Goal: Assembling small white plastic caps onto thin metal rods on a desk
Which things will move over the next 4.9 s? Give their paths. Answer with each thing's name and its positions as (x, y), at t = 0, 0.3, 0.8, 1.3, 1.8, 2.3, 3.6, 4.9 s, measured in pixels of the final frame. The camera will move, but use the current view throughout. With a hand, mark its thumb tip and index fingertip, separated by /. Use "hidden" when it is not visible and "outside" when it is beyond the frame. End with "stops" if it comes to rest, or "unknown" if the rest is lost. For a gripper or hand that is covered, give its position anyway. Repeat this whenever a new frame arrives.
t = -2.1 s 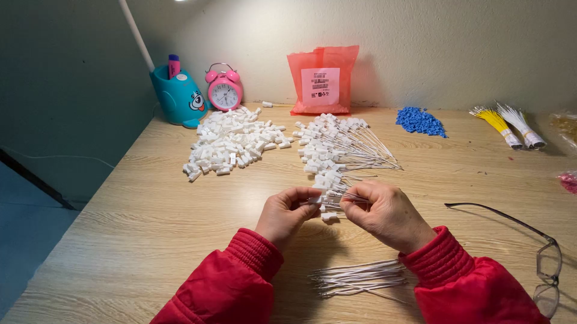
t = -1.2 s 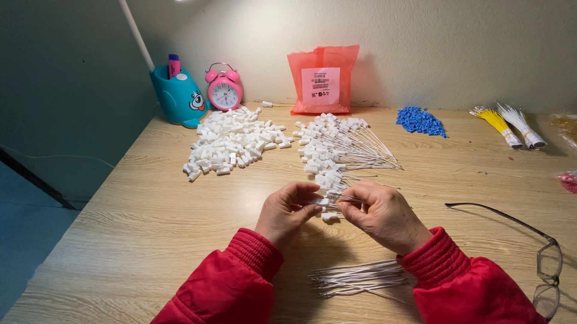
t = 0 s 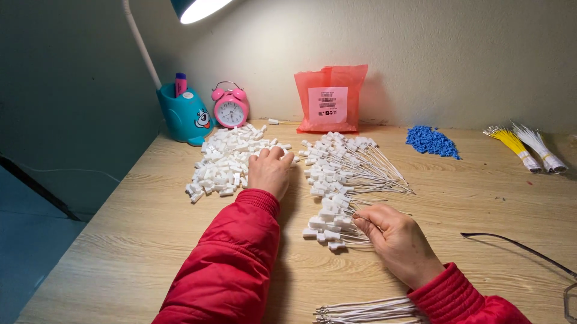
small bunch of thin white wires: (357, 217) (358, 212) (363, 204) (348, 225) (357, 225) (356, 226) (356, 231) (351, 236)
white plastic cap: hidden hidden hidden (333, 223) (333, 227) (321, 221) (328, 226) (332, 230)
left hand: (279, 168)/(288, 160) (284, 170)/(289, 163) (298, 191)/(304, 181) (332, 224)/(334, 226) (331, 225)/(334, 222) (319, 218)/(324, 209) (325, 221)/(321, 222) (334, 231)/(326, 228)
right hand: (358, 221)/(354, 223) (359, 221)/(356, 215) (364, 214)/(365, 224) (347, 231)/(348, 242) (350, 231)/(345, 230) (350, 232)/(346, 235) (348, 233)/(346, 234) (343, 238)/(339, 238)

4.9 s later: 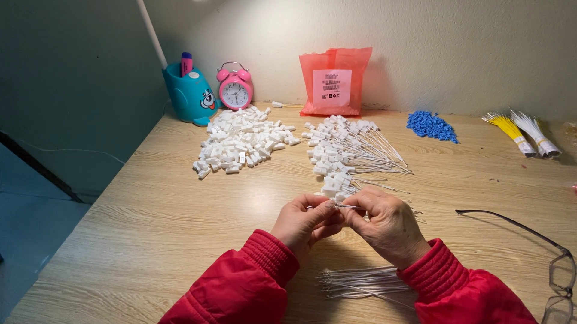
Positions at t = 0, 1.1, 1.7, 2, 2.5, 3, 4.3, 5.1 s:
small bunch of thin white wires: (352, 207) (360, 184) (357, 185) (355, 186) (345, 194) (345, 201) (356, 198) (358, 198)
left hand: (335, 204)/(327, 202) (277, 146)/(283, 147) (278, 154)/(288, 147) (279, 162)/(289, 162) (306, 185)/(316, 180) (331, 197)/(331, 199) (318, 191)/(317, 186) (323, 197)/(323, 190)
right hand: (343, 209)/(340, 209) (364, 191)/(359, 184) (364, 193)/(358, 188) (361, 194)/(359, 193) (353, 204)/(348, 203) (348, 206)/(344, 206) (351, 203)/(352, 206) (353, 203)/(353, 203)

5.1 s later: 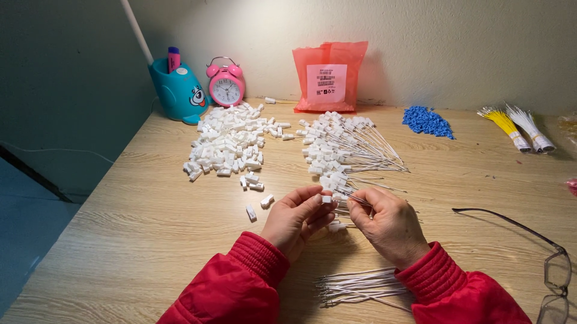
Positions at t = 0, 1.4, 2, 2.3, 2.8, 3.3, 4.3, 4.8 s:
small bunch of thin white wires: (355, 199) (349, 182) (342, 199) (349, 199) (353, 198) (351, 201) (346, 193) (355, 183)
white plastic cap: (267, 201) hidden (331, 201) (329, 203) (324, 200) (328, 203) hidden hidden
left hand: (319, 197)/(320, 190) (272, 198)/(274, 191) (329, 201)/(334, 200) (325, 203)/(329, 195) (317, 197)/(324, 194) (326, 200)/(327, 199) (263, 199)/(248, 184) (284, 203)/(283, 194)
right hand: (351, 203)/(351, 204) (354, 196)/(344, 193) (343, 206)/(335, 207) (349, 203)/(346, 204) (353, 205)/(348, 205) (347, 206)/(344, 205) (352, 196)/(343, 194) (358, 195)/(353, 194)

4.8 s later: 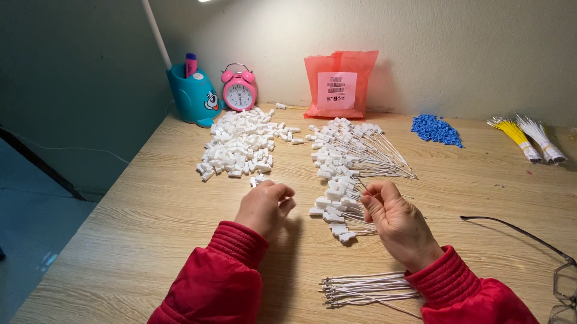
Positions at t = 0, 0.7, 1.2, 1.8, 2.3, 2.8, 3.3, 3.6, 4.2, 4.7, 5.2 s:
small bunch of thin white wires: (363, 186) (347, 208) (349, 210) (346, 213) (346, 213) (347, 215) hidden hidden hidden hidden hidden
large bundle of metal-tipped white wires: (370, 290) (370, 290) (370, 290) (370, 290) (370, 290) (370, 290) (370, 290) (349, 291) (354, 287) (350, 283) (364, 231)
white plastic cap: hidden (325, 204) (327, 207) (328, 210) (334, 212) (335, 213) hidden hidden hidden hidden hidden
heap of capped white wires: (339, 216) (339, 216) (339, 216) (339, 216) (339, 216) (339, 216) (339, 216) (339, 216) (349, 217) (355, 193) (342, 186)
left hand: (293, 205)/(292, 196) (328, 211)/(327, 197) (331, 215)/(330, 200) (333, 216)/(334, 202) (338, 216)/(337, 204) (341, 217)/(338, 205) (336, 213)/(339, 208) (329, 206)/(335, 203) (350, 246)/(350, 226) (344, 202)/(339, 200) (319, 190)/(329, 182)
right hand: (366, 198)/(361, 197) (353, 209)/(348, 208) (356, 209)/(352, 211) (352, 214)/(351, 217) (347, 214)/(347, 218) (347, 215)/(345, 216) (357, 310)/(353, 262) (355, 289)/(364, 288) (357, 292)/(363, 283) (357, 289)/(362, 280) (368, 240)/(365, 248)

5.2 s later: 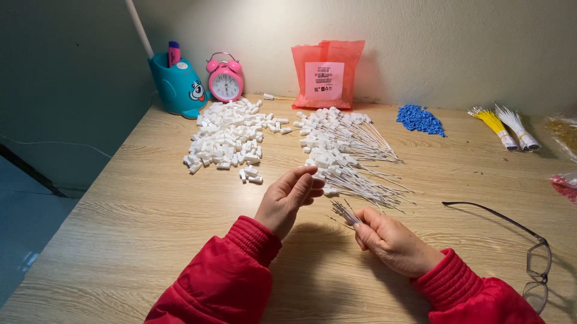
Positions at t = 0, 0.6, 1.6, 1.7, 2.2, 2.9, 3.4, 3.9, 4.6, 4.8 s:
large bundle of metal-tipped white wires: (352, 218) (341, 200) (353, 201) (352, 202) (352, 202) (350, 203) (348, 203) (350, 203) (346, 203) (344, 202)
white plastic cap: hidden hidden (314, 200) (315, 200) (317, 199) (319, 201) (319, 202) (320, 203) (326, 205) (326, 204)
left hand: (308, 179)/(317, 171) (274, 175)/(276, 166) (315, 190)/(317, 187) (313, 187)/(315, 188) (313, 187)/(311, 192) (316, 188)/(315, 193) (318, 189)/(315, 194) (318, 189)/(316, 195) (324, 193)/(319, 197) (323, 195)/(318, 198)
right hand: (355, 227)/(353, 234) (338, 209)/(351, 222) (343, 206)/(342, 213) (340, 209)/(341, 216) (346, 210)/(346, 216) (345, 209)/(345, 218) (345, 211)/(343, 216) (348, 210)/(347, 216) (341, 210)/(342, 217) (340, 208)/(338, 213)

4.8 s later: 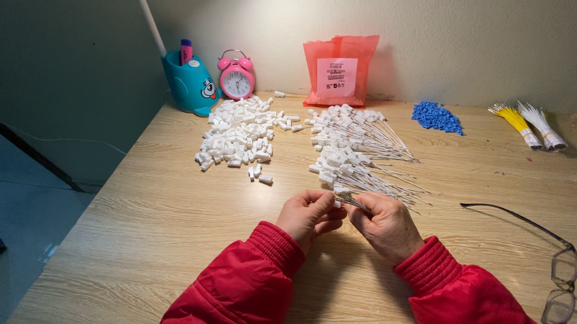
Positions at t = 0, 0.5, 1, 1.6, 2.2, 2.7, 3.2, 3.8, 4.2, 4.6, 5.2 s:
large bundle of metal-tipped white wires: (356, 202) (359, 186) (365, 182) (354, 193) (359, 197) (368, 197) (367, 196) (369, 199) (367, 200) (364, 202) (360, 205)
white plastic cap: (337, 204) (332, 194) (332, 194) (332, 194) hidden hidden hidden hidden hidden hidden hidden
white plastic cap: (266, 179) hidden hidden hidden (330, 200) (327, 198) (325, 199) (329, 202) (332, 206) (333, 206) (336, 208)
left hand: (334, 194)/(329, 197) (272, 176)/(271, 167) (270, 190)/(270, 188) (301, 197)/(301, 186) (333, 203)/(331, 200) (331, 200)/(327, 184) (325, 198)/(325, 184) (328, 201)/(330, 188) (328, 204)/(328, 188) (330, 204)/(328, 189) (333, 207)/(331, 193)
right hand: (352, 209)/(350, 214) (357, 191)/(353, 194) (362, 186)/(362, 199) (350, 199)/(352, 213) (349, 204)/(349, 210) (351, 205)/(351, 202) (354, 202)/(354, 207) (355, 206)/(357, 211) (358, 207)/(357, 210) (354, 211)/(352, 211) (350, 212)/(348, 212)

